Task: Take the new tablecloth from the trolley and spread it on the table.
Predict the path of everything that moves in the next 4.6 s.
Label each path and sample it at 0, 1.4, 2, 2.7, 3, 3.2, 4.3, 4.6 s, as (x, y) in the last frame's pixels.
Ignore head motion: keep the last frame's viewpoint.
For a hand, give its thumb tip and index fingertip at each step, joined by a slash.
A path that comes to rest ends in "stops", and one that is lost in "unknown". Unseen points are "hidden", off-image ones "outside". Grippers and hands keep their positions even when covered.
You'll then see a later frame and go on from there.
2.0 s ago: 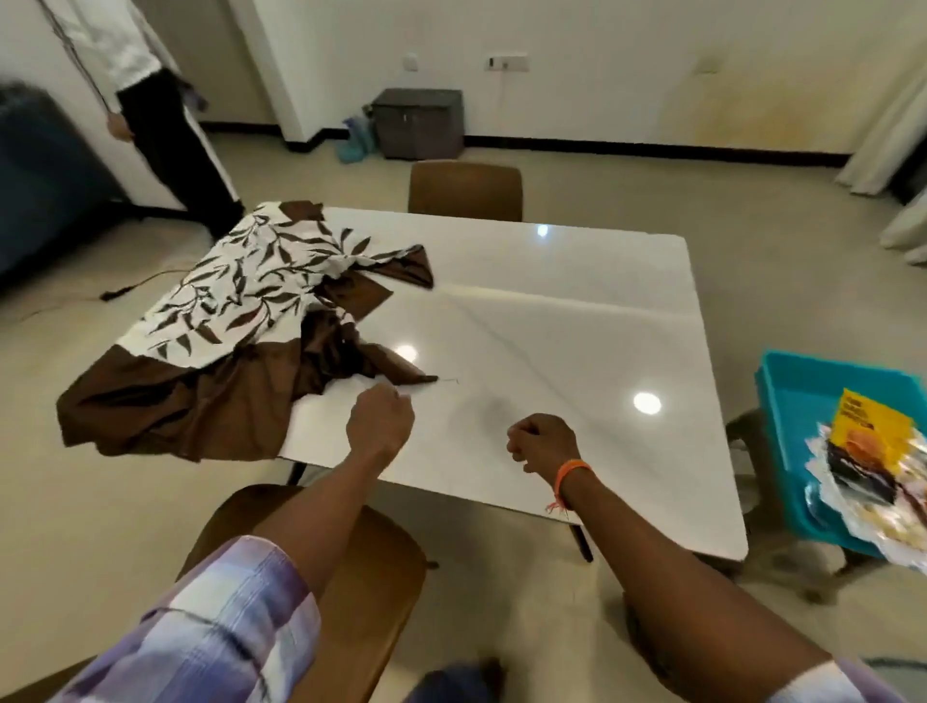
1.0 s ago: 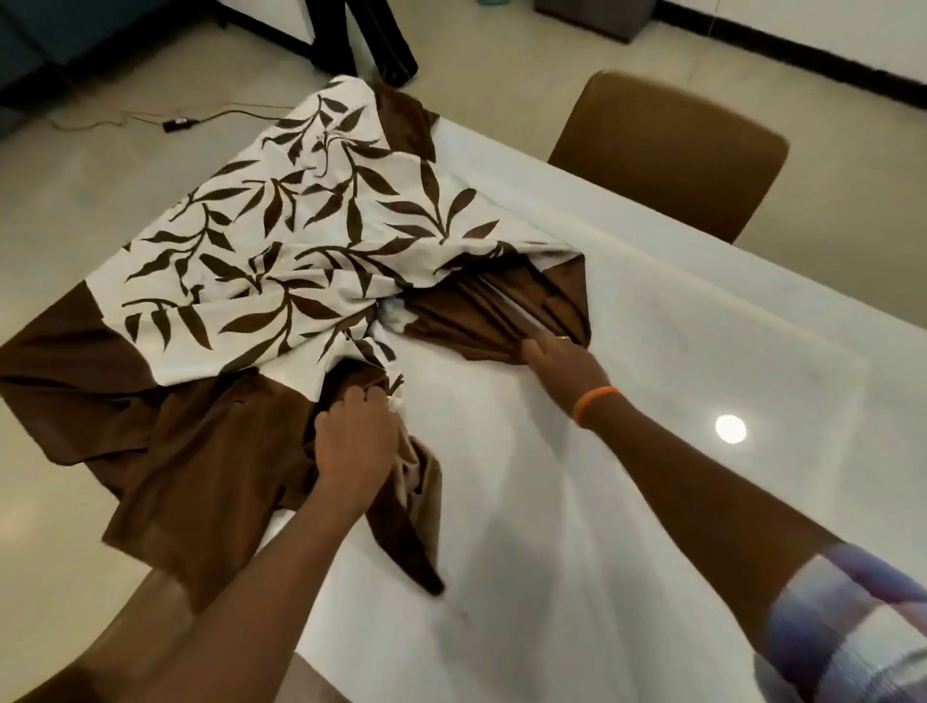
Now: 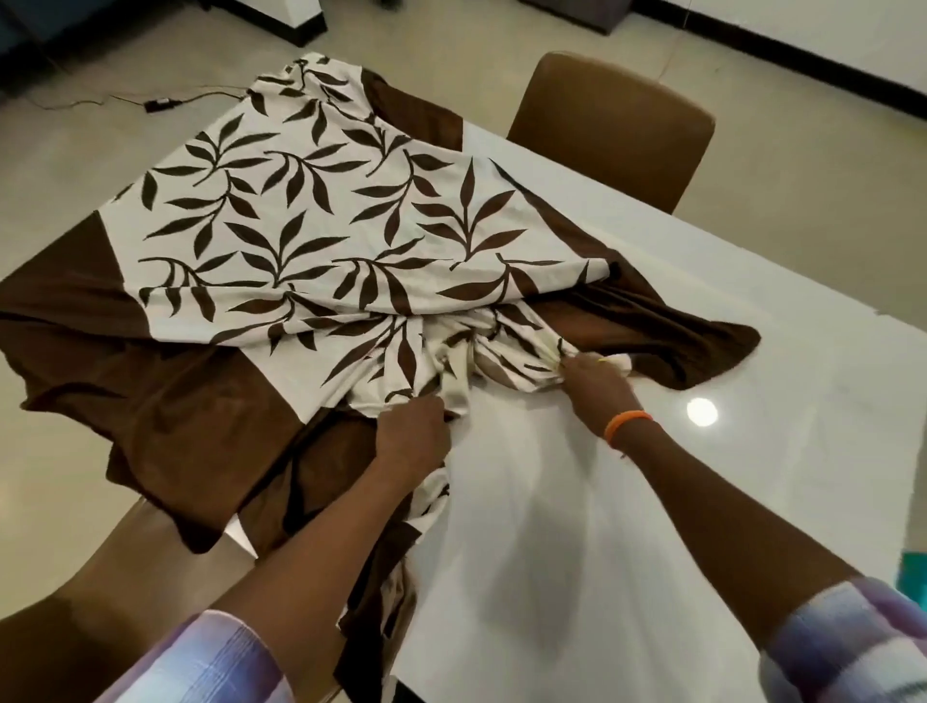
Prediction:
brown and white leaf-patterned tablecloth: (333, 304) (447, 466) (461, 451) (469, 414) (531, 415) (537, 395) (506, 376) (483, 378)
left hand: (436, 419)/(434, 412) outside/(513, 615) (600, 699)/(549, 622) (712, 418)/(710, 378) (733, 382)/(724, 347) (743, 394)/(714, 350) (588, 511)/(548, 443) (484, 641)/(486, 569)
right hand: (573, 387)/(564, 374) (643, 699)/(672, 645) outside (786, 372)/(832, 357) (813, 362)/(823, 371) outside (663, 521)/(703, 484) (623, 630)/(669, 594)

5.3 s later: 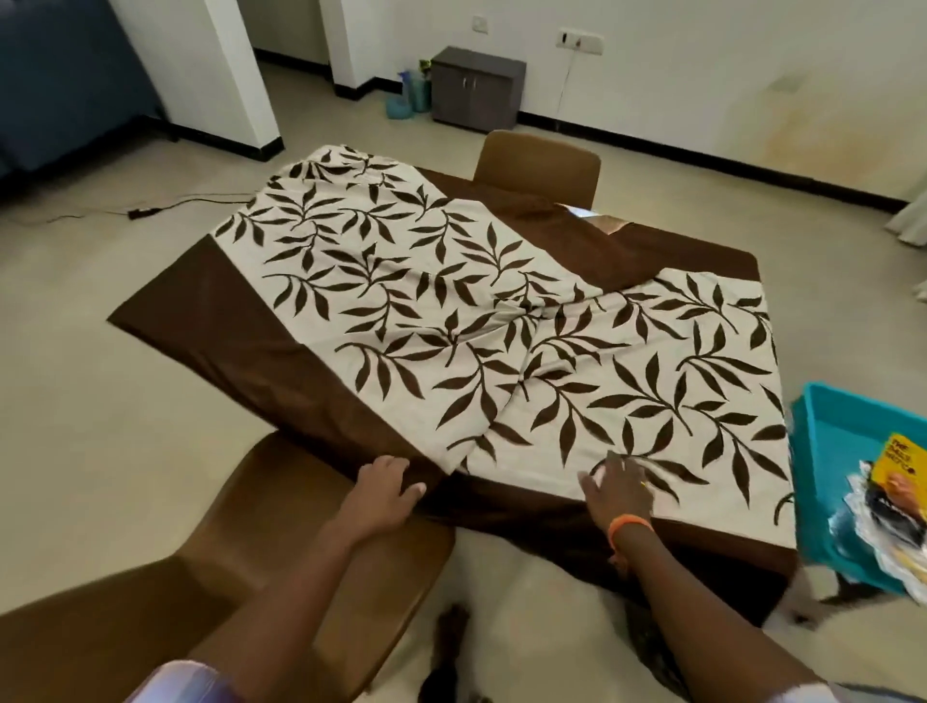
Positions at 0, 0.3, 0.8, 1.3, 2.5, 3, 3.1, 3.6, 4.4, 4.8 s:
brown and white leaf-patterned tablecloth: (500, 333) (500, 333) (500, 333) (500, 333) (500, 333) (460, 349) (458, 346) (418, 313) (430, 313) (429, 308)
left hand: (422, 484)/(406, 458) (291, 539)/(285, 511) outside outside (237, 131)/(243, 135) (328, 162)/(357, 152) (327, 164)/(348, 162) (270, 154)/(275, 157) (303, 152)/(323, 156) (291, 156)/(325, 158)
right hand: (583, 471)/(613, 455) (422, 499)/(445, 481) (74, 494)/(76, 502) (56, 339)/(58, 349) (270, 174)/(283, 184) (308, 187)/(330, 190) (306, 187)/(328, 191) (275, 174)/(281, 185) (276, 171)/(271, 182) (273, 172)/(280, 189)

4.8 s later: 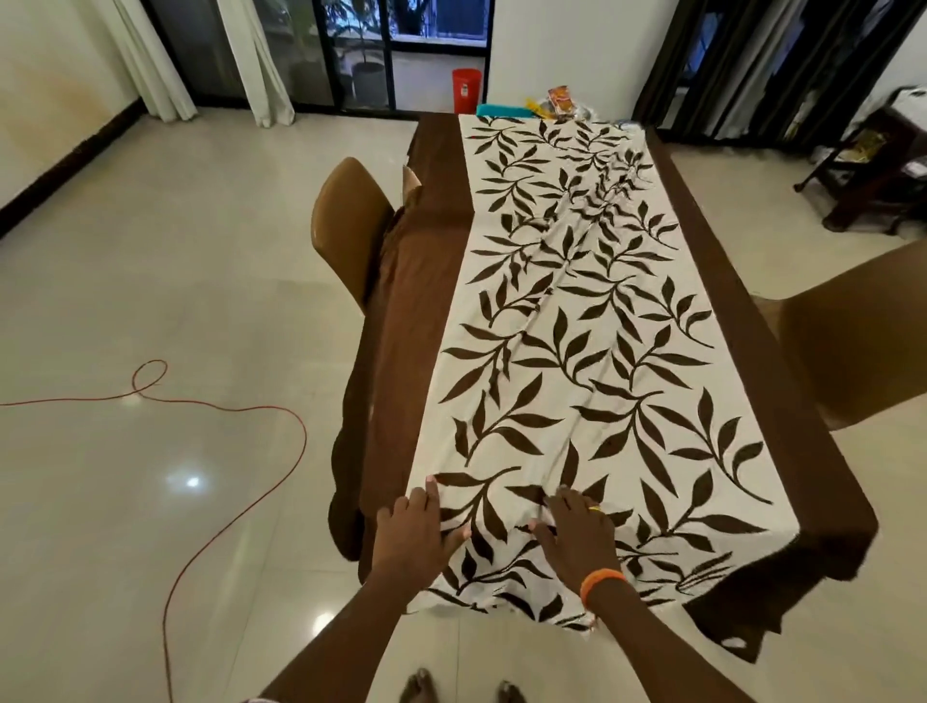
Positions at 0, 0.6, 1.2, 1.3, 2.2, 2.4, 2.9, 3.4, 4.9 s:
brown and white leaf-patterned tablecloth: (572, 304) (571, 299) (563, 298) (558, 291) (553, 284) (562, 279) (594, 280) stops
left hand: (469, 521)/(430, 474) (493, 533)/(452, 484) (565, 518)/(556, 466) (583, 515)/(574, 463) (595, 513)/(545, 468) (564, 506)/(505, 471) (440, 486)/(418, 450) (387, 478)/(401, 433) (341, 115)/(347, 111)
right hand: (534, 519)/(546, 501) (602, 523)/(616, 500) (705, 512)/(717, 491) (737, 508)/(759, 483) (751, 497)/(769, 467) (735, 492)/(761, 465) (514, 469)/(537, 437) (406, 436)/(436, 403) (379, 155)/(401, 157)

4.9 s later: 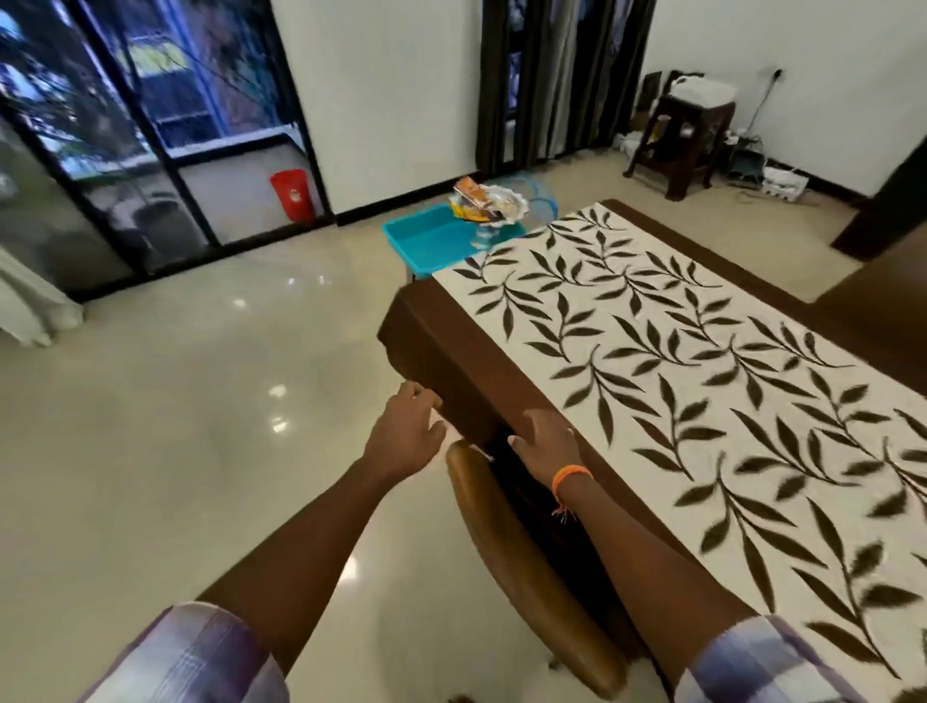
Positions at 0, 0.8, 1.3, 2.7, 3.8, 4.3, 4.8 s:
brown and white leaf-patterned tablecloth: (695, 370) (695, 370) (695, 370) (694, 397) (685, 385) stops
left hand: (445, 422)/(439, 405) (383, 263)/(384, 268) (464, 234)/(460, 241) (474, 245)/(467, 245) (444, 263)/(476, 266) (448, 263)/(473, 269) (443, 306)/(465, 309)
right hand: (512, 438)/(527, 416) (440, 279)/(456, 282) (450, 265)/(470, 271) (437, 254)/(445, 271) (442, 272)/(454, 291) (442, 273)/(452, 296) (431, 326)/(448, 347)

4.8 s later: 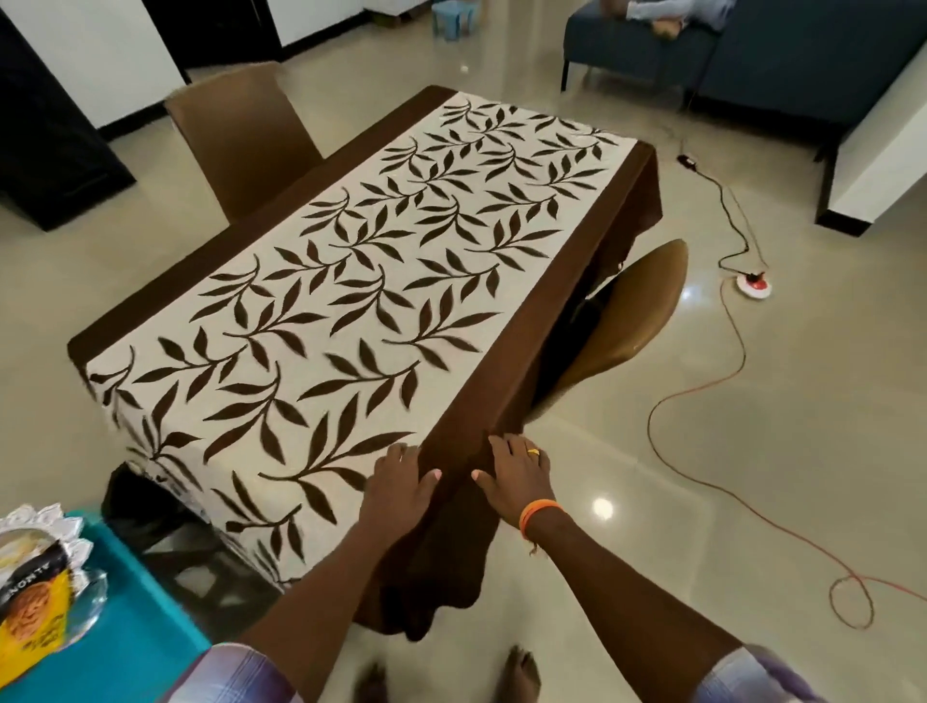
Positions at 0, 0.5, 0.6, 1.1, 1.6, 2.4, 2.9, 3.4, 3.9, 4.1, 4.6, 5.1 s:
left hand: (434, 467)/(416, 447) (520, 370)/(503, 357) (529, 343)/(512, 332) (567, 237)/(551, 238) (594, 149)/(578, 157) (520, 96)/(511, 114) (424, 79)/(424, 98) (290, 51)/(292, 58) (155, 48)/(153, 57) (101, 69)/(102, 82) outside outside
right hand: (476, 468)/(493, 436) (572, 357)/(569, 339) (580, 323)/(576, 312) (635, 197)/(632, 194) (640, 109)/(635, 109) (522, 53)/(514, 56) (414, 31)/(407, 34) (282, 25)/(276, 30) (140, 34)/(135, 39) (79, 52)/(75, 58) outside outside

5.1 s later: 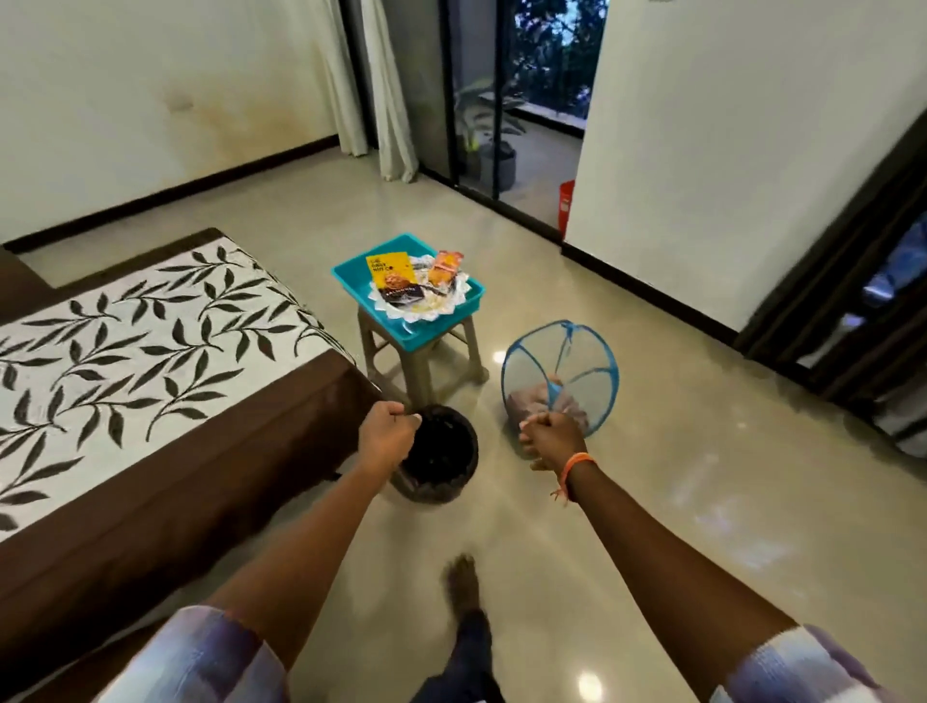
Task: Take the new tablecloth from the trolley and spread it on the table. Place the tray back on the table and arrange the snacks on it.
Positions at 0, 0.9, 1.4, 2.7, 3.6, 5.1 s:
ornate silver tray: (420, 290) (422, 284) (423, 281) outside outside outside
yellow and black almond packet: (394, 277) (394, 277) (396, 273) outside outside outside
orange snack packet: (445, 268) (445, 268) (446, 262) (23, 308) outside (109, 364)
left hand: (420, 416)/(408, 409) (397, 293)/(392, 297) (394, 293)/(391, 282) outside outside outside
right hand: (523, 428)/(522, 428) (458, 286)/(474, 281) (460, 281)/(468, 285) (76, 325)/(66, 318) outside (98, 349)/(107, 350)

